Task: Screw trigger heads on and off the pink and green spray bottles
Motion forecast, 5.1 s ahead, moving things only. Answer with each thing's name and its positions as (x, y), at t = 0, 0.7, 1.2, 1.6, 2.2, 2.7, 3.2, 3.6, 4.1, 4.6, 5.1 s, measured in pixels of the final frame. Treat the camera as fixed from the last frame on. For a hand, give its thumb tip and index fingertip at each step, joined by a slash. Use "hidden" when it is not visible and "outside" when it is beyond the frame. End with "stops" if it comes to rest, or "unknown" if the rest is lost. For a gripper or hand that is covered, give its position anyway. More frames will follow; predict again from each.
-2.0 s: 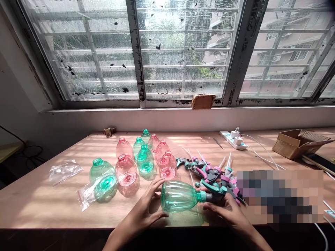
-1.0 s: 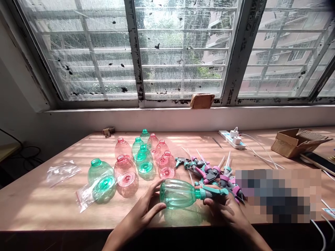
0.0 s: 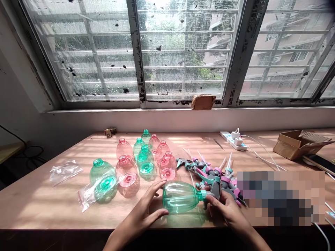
left hand: (166, 210)/(166, 182) (168, 216)/(163, 179) (168, 215)/(164, 181) (168, 214)/(166, 181) (165, 210)/(165, 180) (164, 203)/(165, 180) (164, 207)/(163, 179) (166, 213)/(164, 181) (166, 211)/(165, 182) (163, 204)/(164, 181) (166, 214)/(163, 179)

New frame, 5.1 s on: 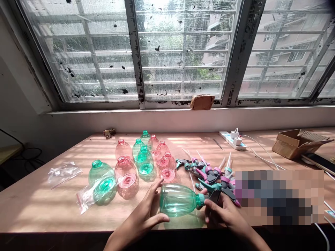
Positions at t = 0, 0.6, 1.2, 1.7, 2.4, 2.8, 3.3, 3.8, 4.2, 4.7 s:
left hand: (166, 215)/(163, 180) (166, 217)/(163, 180) (166, 219)/(160, 178) (165, 210)/(164, 181) (165, 207)/(160, 179) (167, 216)/(164, 182) (168, 217)/(166, 187) (172, 217)/(168, 187) (170, 224)/(165, 184) (172, 225)/(167, 188)
right hand: (205, 199)/(200, 196) (205, 199)/(199, 196) (205, 199)/(199, 195) (208, 196)/(202, 201) (207, 197)/(200, 199) (210, 200)/(202, 196) (207, 190)/(199, 194) (210, 187)/(201, 192) (212, 197)/(202, 200) (209, 191)/(204, 201)

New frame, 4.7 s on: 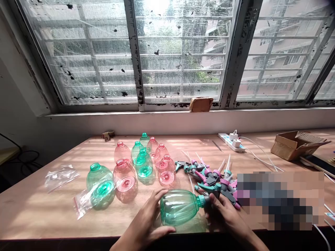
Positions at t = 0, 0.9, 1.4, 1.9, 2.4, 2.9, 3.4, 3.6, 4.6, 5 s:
green plastic spray bottle: (180, 207) (197, 145) (194, 142) (194, 141) stops
teal and grey trigger head: (214, 194) (223, 127) (197, 127) (196, 126) stops
pink plastic spray bottle: (166, 171) (166, 171) (166, 171) (166, 171) (166, 171) (172, 179) (175, 198) (175, 197) (180, 198) (181, 197)
pink and grey trigger head: hidden hidden hidden hidden hidden hidden hidden hidden (207, 184) (201, 191)
left hand: (172, 230)/(167, 191) (170, 233)/(173, 200) (174, 224)/(176, 215) (172, 224)/(174, 216) (169, 221)/(175, 214) (168, 221)/(171, 204) (169, 223)/(163, 185) (169, 221)/(163, 185) (168, 217)/(170, 190) (167, 217)/(165, 187)
right hand: (209, 194)/(204, 205) (210, 137)/(207, 135) (193, 131)/(196, 130) unknown

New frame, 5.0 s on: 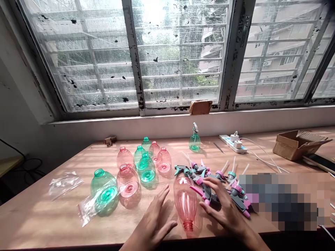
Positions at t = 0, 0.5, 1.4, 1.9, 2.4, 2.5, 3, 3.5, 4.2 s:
pink plastic spray bottle: (185, 200) (178, 204) (178, 204) (179, 205) (178, 204) (178, 204) (169, 193) (169, 193) (164, 191)
pink and grey trigger head: (240, 201) (240, 201) (241, 195) (235, 185) (236, 185) (236, 185) (229, 197) (234, 202) (233, 203)
pink and grey trigger head: (205, 193) (196, 202) (196, 190) stops
left hand: (172, 221)/(169, 190) (171, 214)/(163, 187) (174, 216)/(168, 185) (173, 217)/(168, 185) (173, 217)/(168, 186) (173, 217)/(168, 186) (167, 203)/(157, 181) (169, 202)/(156, 181) (164, 196)/(150, 180)
right hand: (203, 201)/(202, 183) (198, 213)/(189, 197) (231, 192)/(233, 182) (223, 181)/(233, 171) (225, 182)/(230, 173) (225, 182)/(229, 172) (232, 194)/(225, 184) (230, 193)/(225, 182) (229, 194)/(224, 187)

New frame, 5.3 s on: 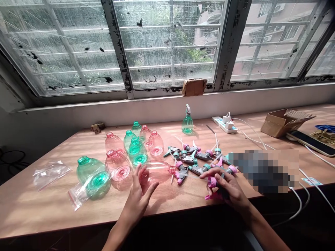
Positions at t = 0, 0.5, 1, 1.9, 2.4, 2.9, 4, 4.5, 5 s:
pink plastic spray bottle: (155, 174) (179, 187) (181, 191) (175, 187) (174, 193) (175, 188) (175, 185) (173, 183) (173, 183)
pink and grey trigger head: (217, 187) (212, 192) (212, 195) (209, 197) (209, 197) (210, 197) (209, 185) (208, 184) (208, 181)
left hand: (155, 181)/(142, 163) (161, 194)/(164, 175) (165, 204)/(164, 176) (159, 192)/(159, 172) (157, 196)/(164, 177) (162, 202)/(161, 175) (160, 193)/(160, 172) stops
right hand: (213, 176)/(204, 176) (205, 178)/(197, 180) (204, 176)/(203, 186) (200, 192)/(198, 187) (201, 201)/(198, 191) (200, 188)/(199, 190) (207, 176)/(202, 176) (204, 175)/(194, 172) (206, 173)/(198, 171)

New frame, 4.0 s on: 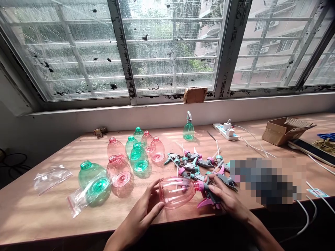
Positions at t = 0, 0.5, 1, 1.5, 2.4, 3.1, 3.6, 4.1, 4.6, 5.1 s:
left hand: (161, 201)/(161, 178) (161, 202)/(160, 177) (161, 202)/(161, 177) (162, 204)/(161, 179) (161, 201)/(160, 180) (163, 207)/(159, 178) (163, 208)/(158, 176) (161, 203)/(158, 178) (161, 202)/(159, 177) (157, 198)/(158, 177)
right hand: (209, 184)/(204, 184) (206, 183)/(196, 179) (208, 181)/(200, 178) (205, 183)/(197, 182) stops

